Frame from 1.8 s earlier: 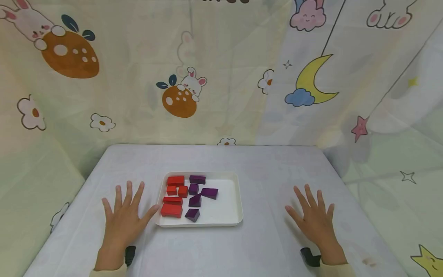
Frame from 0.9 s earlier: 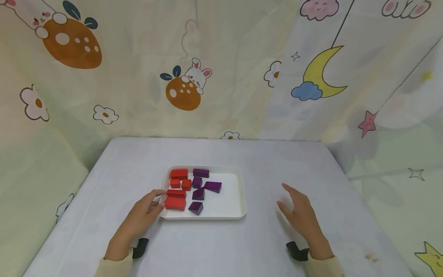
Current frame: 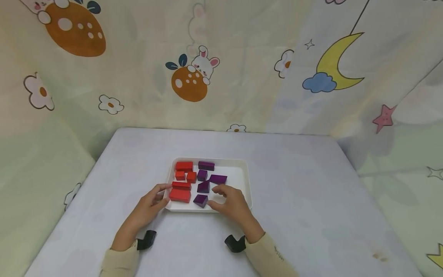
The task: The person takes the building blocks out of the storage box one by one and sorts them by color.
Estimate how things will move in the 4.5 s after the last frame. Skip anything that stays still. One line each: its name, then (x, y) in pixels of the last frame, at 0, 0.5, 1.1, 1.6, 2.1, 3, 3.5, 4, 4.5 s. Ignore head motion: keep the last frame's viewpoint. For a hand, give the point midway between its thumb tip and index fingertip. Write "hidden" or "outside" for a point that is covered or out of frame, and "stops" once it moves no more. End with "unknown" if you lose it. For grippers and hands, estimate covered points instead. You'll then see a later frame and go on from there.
purple wedge block: (201, 200) (200, 199) (221, 193) (250, 174) (262, 168) stops
long tapered purple block: (218, 179) (218, 179) (218, 179) (218, 179) (218, 179) (218, 179) (218, 179) (219, 177) (249, 172)
right hand: (212, 199) (202, 202) (224, 190) (254, 172) (267, 165) (237, 172) (224, 178) (226, 179) (257, 172)

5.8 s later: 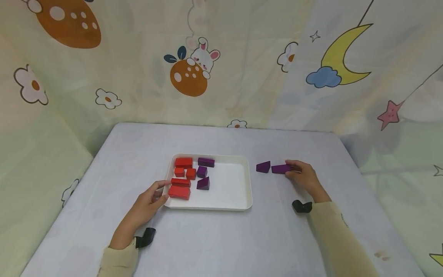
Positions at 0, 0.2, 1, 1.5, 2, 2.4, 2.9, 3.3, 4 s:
purple wedge block: (204, 183) (204, 183) (204, 183) (204, 183) (203, 183) (213, 180) (247, 173) (280, 162) (299, 164)
right hand: (289, 168) (290, 166) (249, 174) (221, 178) (207, 182) (217, 180) (254, 172) (286, 160) (306, 161)

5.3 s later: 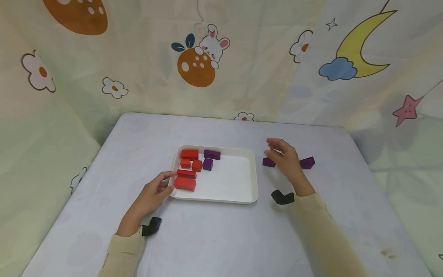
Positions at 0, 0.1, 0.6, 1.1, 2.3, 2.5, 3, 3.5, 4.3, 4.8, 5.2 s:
purple bar block: (212, 155) (212, 155) (212, 155) (212, 154) (260, 150) (282, 151) (323, 153) (324, 163) (321, 165) stops
right hand: (269, 146) (264, 144) (235, 148) (220, 155) (269, 148) (292, 149) (333, 153) (334, 162) (325, 155) (282, 154) (249, 158)

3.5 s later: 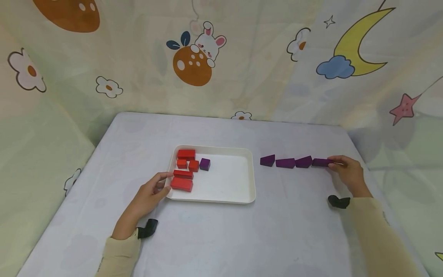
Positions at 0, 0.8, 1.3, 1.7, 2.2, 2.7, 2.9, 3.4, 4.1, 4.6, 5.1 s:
purple cube block: (205, 164) (205, 164) (205, 164) (205, 164) (205, 164) (204, 163) (207, 163) (234, 160) (310, 166) (340, 163) (336, 164)
right hand: (332, 162) (323, 155) (280, 154) (246, 158) (216, 158) (207, 163) (210, 162) (239, 159) (315, 164) (346, 161) (342, 161)

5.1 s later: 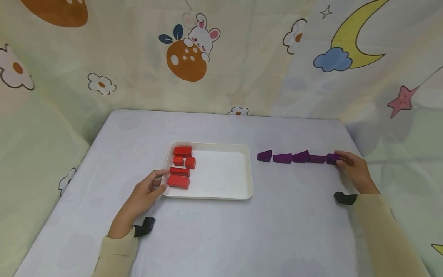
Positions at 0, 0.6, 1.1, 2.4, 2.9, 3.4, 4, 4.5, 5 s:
thick red block: (179, 182) (179, 182) (179, 182) (179, 182) (177, 181) (193, 176) (247, 165) (266, 167) (265, 169)
right hand: (339, 156) (333, 151) (296, 154) (193, 179) (183, 184) (200, 177) (253, 165) (274, 167) (273, 168)

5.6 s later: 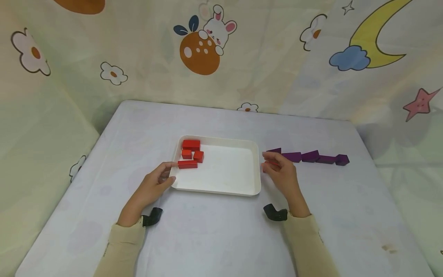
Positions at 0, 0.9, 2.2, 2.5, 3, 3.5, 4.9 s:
thin red bar block: (188, 164) (188, 164) (207, 165) (236, 167) (289, 168) (298, 172) (295, 173)
right hand: (264, 160) (203, 163) (212, 164) (241, 167) (294, 169) (306, 172) (229, 147)

